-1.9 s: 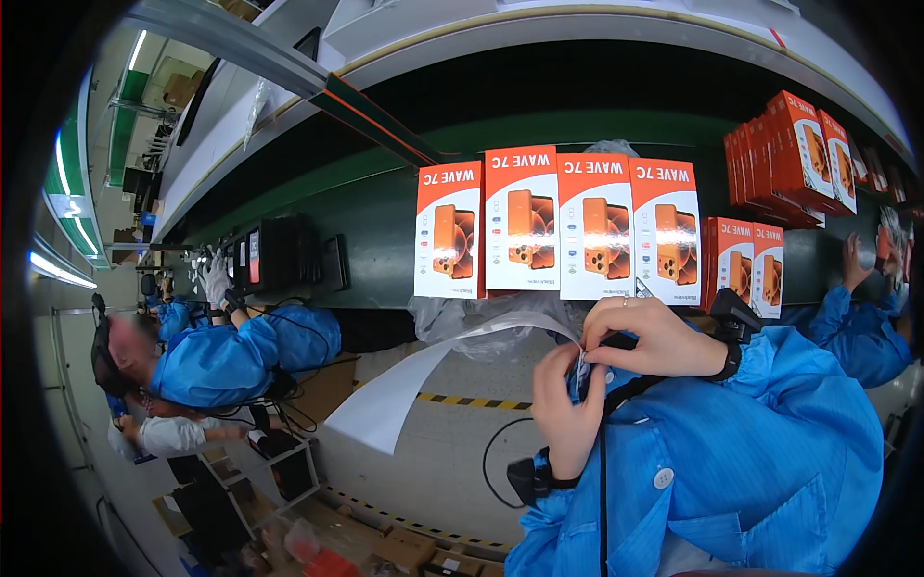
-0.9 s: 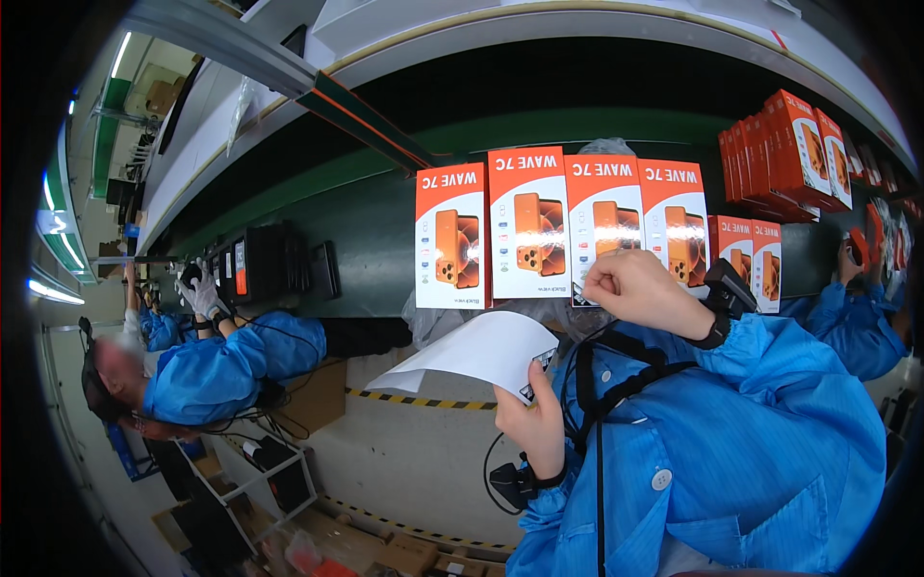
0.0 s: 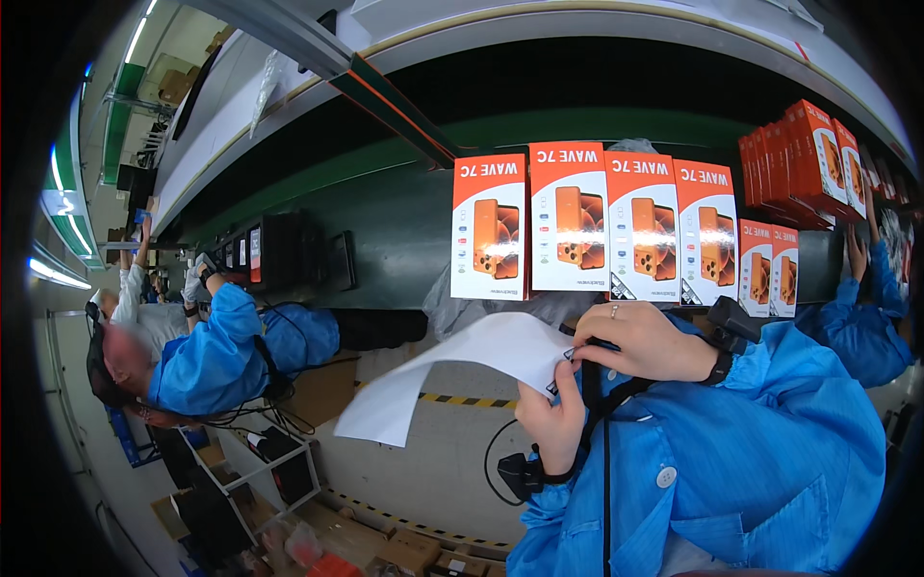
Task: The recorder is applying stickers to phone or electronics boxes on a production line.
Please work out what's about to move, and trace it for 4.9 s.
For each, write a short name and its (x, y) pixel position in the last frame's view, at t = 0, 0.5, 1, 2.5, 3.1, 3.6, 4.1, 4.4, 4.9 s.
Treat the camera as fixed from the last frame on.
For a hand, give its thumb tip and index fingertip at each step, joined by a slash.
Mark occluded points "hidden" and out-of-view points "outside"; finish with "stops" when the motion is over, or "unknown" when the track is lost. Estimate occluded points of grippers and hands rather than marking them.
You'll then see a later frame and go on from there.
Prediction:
white sticker backing sheet: (474, 351) (464, 353) (459, 341) (406, 348) (410, 356) (415, 348) hidden hidden hidden
black triangular sticker: (569, 355) (541, 282) (542, 280) (543, 280) (543, 280) (543, 280) (543, 280) (543, 280) hidden
black triangular sticker: (553, 387) hidden hidden (466, 361) (467, 288) (470, 290) (465, 289) (465, 289) (456, 288)
left hand: (560, 364)/(544, 354) (484, 360)/(469, 346) (485, 356)/(473, 341) (473, 368)/(465, 351) (406, 362)/(407, 347) (401, 357)/(406, 343) (492, 303)/(493, 286) (496, 259)/(502, 250) (449, 249)/(452, 223)
right hand: (584, 359)/(585, 343) (558, 286)/(563, 281) (557, 279)/(565, 277) (485, 367)/(480, 354) (479, 286)/(487, 284) (481, 291)/(490, 287) (530, 277)/(550, 268) (594, 287)/(604, 263) (553, 285)/(579, 223)

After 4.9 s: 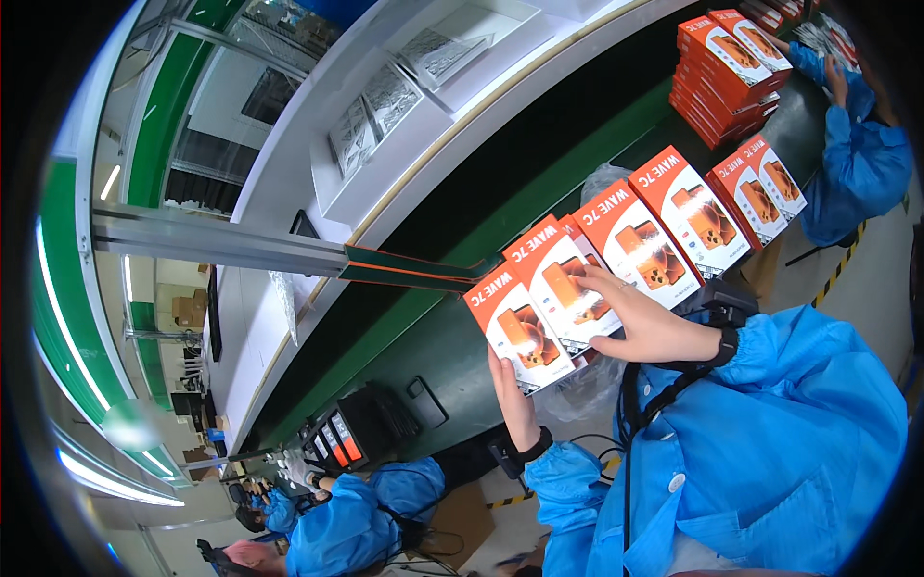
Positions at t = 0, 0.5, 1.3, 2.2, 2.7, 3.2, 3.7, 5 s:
sheet of black triangular stickers: (284, 300) (284, 300) (284, 300) (284, 300) (284, 300) (277, 283) (354, 351) (528, 430)
clear plastic sleeve: (286, 297) (286, 297) (286, 297) (286, 297) (286, 297) (282, 277) (364, 336) (499, 392)
pair of orange phone boxes: (543, 306) (629, 254) (777, 179) (762, 177) (773, 169) stops
black triangular sticker: (527, 387) (642, 337) (786, 250) hidden hidden hidden hidden hidden
left hand: (506, 359)/(497, 337) (583, 335)/(544, 304) (762, 231)/(726, 211) (463, 342)/(450, 328) (303, 333)/(295, 330) (297, 313)/(296, 319) (403, 409)/(401, 406) (459, 416)/(452, 402)
right hand: (597, 341)/(588, 283) (697, 293)/(697, 208) (821, 184)/(800, 152) (786, 161)/(780, 146) (764, 204)/(760, 195) (745, 223)/(740, 215) (513, 401)/(489, 382) (551, 397)/(534, 382)

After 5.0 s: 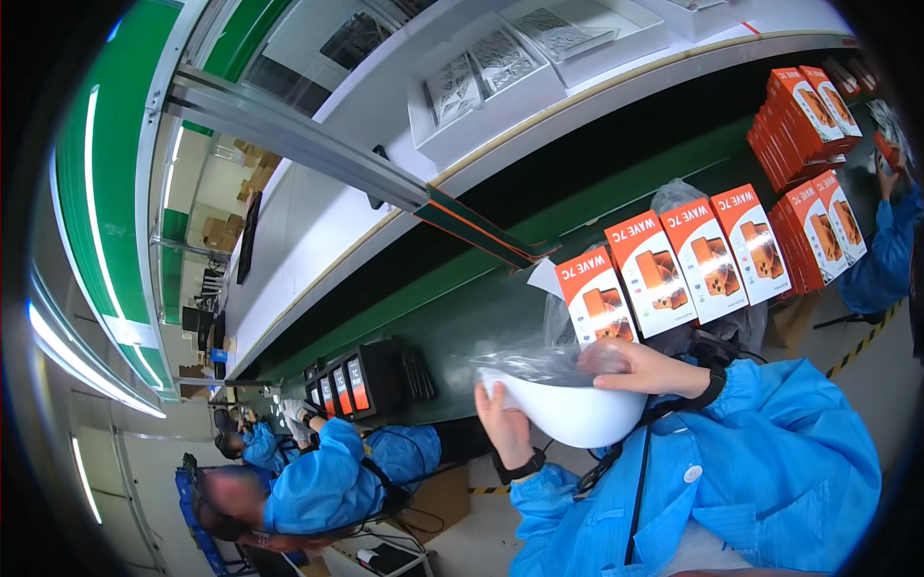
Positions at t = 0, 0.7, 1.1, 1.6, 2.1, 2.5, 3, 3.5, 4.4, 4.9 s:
sheet of black triangular stickers: (570, 408) (575, 344) (539, 370) (655, 357) (627, 382) (616, 387) (595, 400) (588, 414) (539, 394) (539, 391)
black triangular sticker: hidden hidden hidden hidden hidden hidden (587, 400) (583, 393) (595, 362) (594, 362)
left hand: (496, 385)/(491, 370) (569, 320)/(562, 313) (490, 349)/(487, 348) (627, 453)/(638, 438) (609, 394)/(597, 379) (598, 406)/(593, 396) (589, 407)/(588, 400) (588, 403)/(586, 397) (553, 412)/(547, 411) (553, 409)/(546, 409)
right hand: (599, 380)/(584, 363) (709, 335)/(701, 333) (692, 341)/(685, 346) (675, 305)/(656, 291) (642, 388)/(635, 377) (624, 363)/(625, 347) (601, 408)/(592, 391) (597, 398)/(597, 387) (603, 359)/(609, 357) (603, 361)/(608, 358)

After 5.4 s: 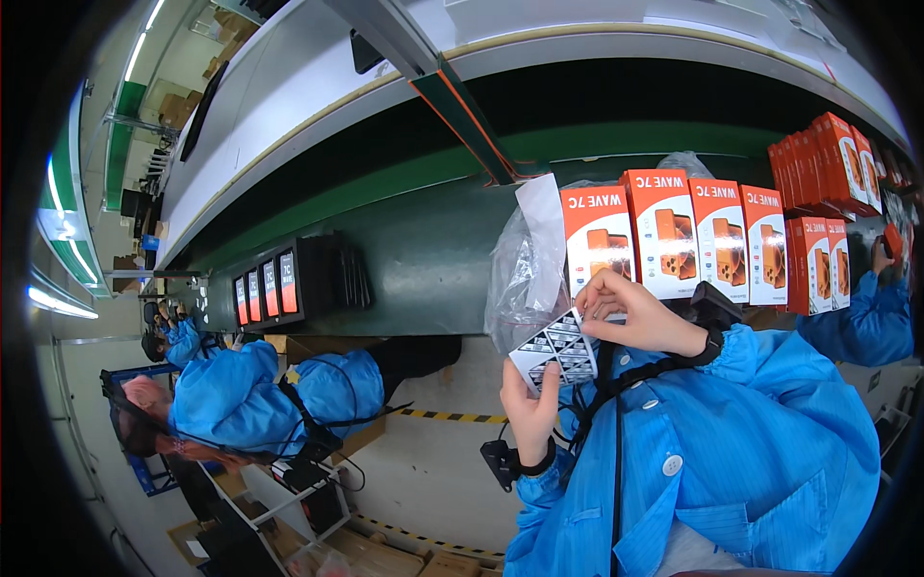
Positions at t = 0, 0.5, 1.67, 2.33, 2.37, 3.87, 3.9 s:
sheet of black triangular stickers: (557, 353) (597, 352) (638, 337) (602, 331) (602, 331) (676, 338) (677, 338)
black triangular sticker: hidden hidden (633, 312) (645, 292) (645, 292) (654, 289) (654, 289)
left hand: (553, 363)/(534, 348) (598, 353)/(581, 344) (630, 330)/(621, 317) (596, 340)/(584, 329) (596, 340)/(584, 329) (688, 339)/(670, 330) (689, 338)/(672, 329)
right hand: (587, 331)/(596, 311) (618, 350)/(614, 325) (646, 321)/(648, 309) (655, 292)/(655, 288) (654, 292)/(655, 288) (707, 338)/(706, 323) (708, 337)/(707, 322)

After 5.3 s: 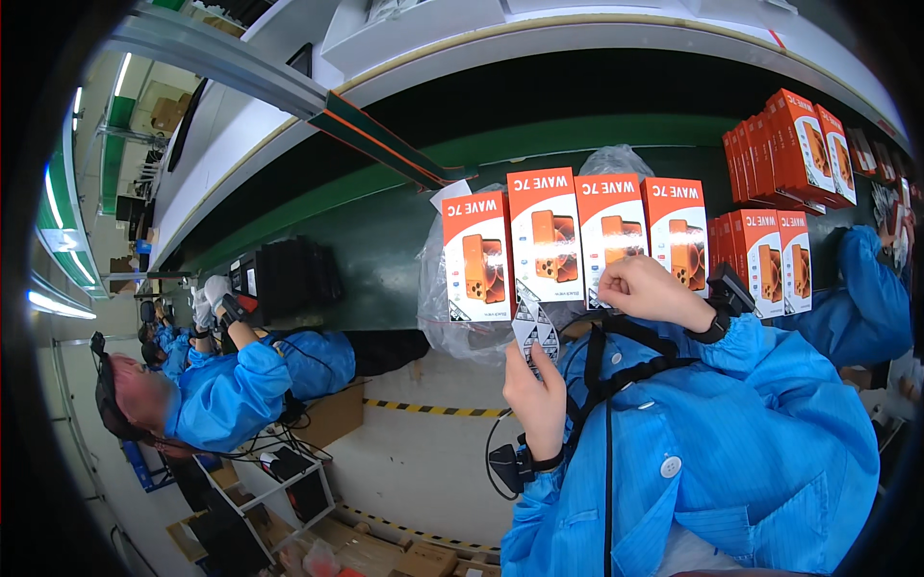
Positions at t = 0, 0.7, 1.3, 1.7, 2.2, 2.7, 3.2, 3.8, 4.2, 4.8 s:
sheet of black triangular stickers: (533, 326) (537, 326) (602, 321) (629, 351) (587, 323) (588, 327) (556, 336) (488, 316) (480, 306) (602, 292)
pair of orange phone boxes: (511, 247) (511, 247) (511, 247) (511, 247) (511, 247) (511, 247) (511, 247) (503, 234) (505, 229) (637, 232)
black triangular sticker: hidden hidden (607, 325) (647, 341) (667, 307) (661, 303) (663, 297) (667, 299) (670, 301) hidden
left hand: (535, 348)/(529, 338) (539, 344)/(532, 337) (589, 350)/(587, 339) (628, 352)/(623, 342) (607, 346)/(599, 342) (602, 350)/(594, 347) (574, 355)/(559, 345) (443, 297)/(453, 288) (436, 286)/(454, 272) (589, 273)/(585, 252)
right hand: (604, 297)/(607, 293) (600, 299)/(609, 283) (621, 334)/(621, 317) (651, 351)/(650, 337) (668, 316)/(671, 310) (663, 298)/(664, 296) (659, 299)/(670, 284) (546, 288)/(568, 225) (540, 272)/(569, 215) (683, 279)/(701, 233)

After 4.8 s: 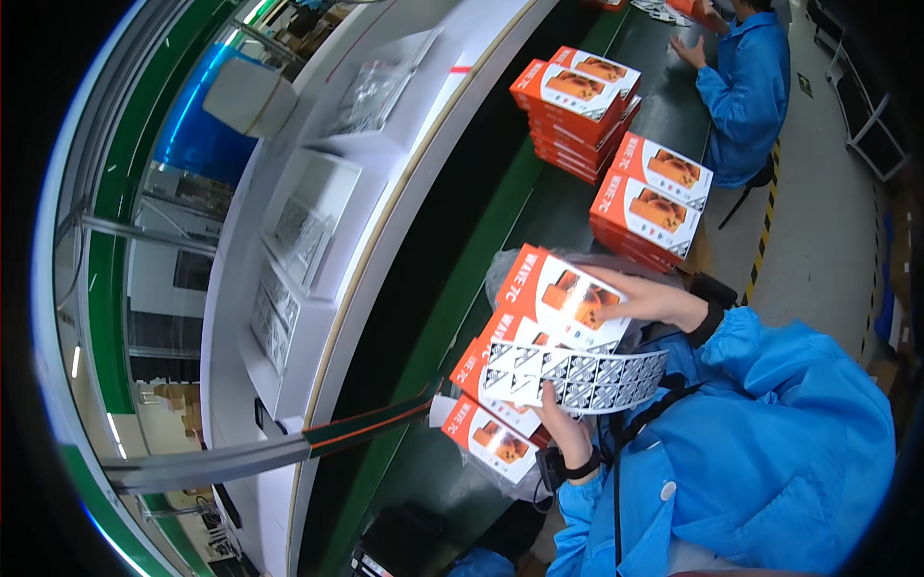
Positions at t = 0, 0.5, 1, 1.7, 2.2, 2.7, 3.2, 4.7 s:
sheet of black triangular stickers: (572, 379) (678, 239) (584, 187) (662, 172) (654, 179) (657, 179) (756, 138) hidden
pair of orange phone boxes: (541, 332) (647, 189) (674, 148) (661, 170) (661, 170) (661, 170) (661, 170) (639, 239)
tall stack of orange phone boxes: (577, 105) (577, 105) (577, 105) (556, 130) (559, 129) (574, 96) (586, 84) (586, 84)
stack of orange phone boxes: (635, 234) hidden hidden hidden hidden hidden hidden (650, 262)
black triangular sticker: (502, 486) (502, 486) (502, 486) (502, 486) (502, 486) (502, 486) (502, 486) (665, 338)
black triangular sticker: hidden hidden (715, 162) hidden hidden hidden (701, 200) (691, 250)
left hand: (549, 384)/(537, 370) (654, 252)/(637, 246) (576, 183)/(559, 178) (510, 170)/(521, 171) (567, 145)/(580, 153) (555, 137)/(564, 146) (611, 249)/(586, 238) (630, 296)/(632, 285)
right hand: (600, 319)/(579, 271) (688, 164)/(661, 144) (691, 197)/(649, 149) (684, 179)/(685, 177) (678, 195)/(681, 192) (681, 191)/(683, 188) (748, 120)/(732, 116) (688, 210)/(675, 222)

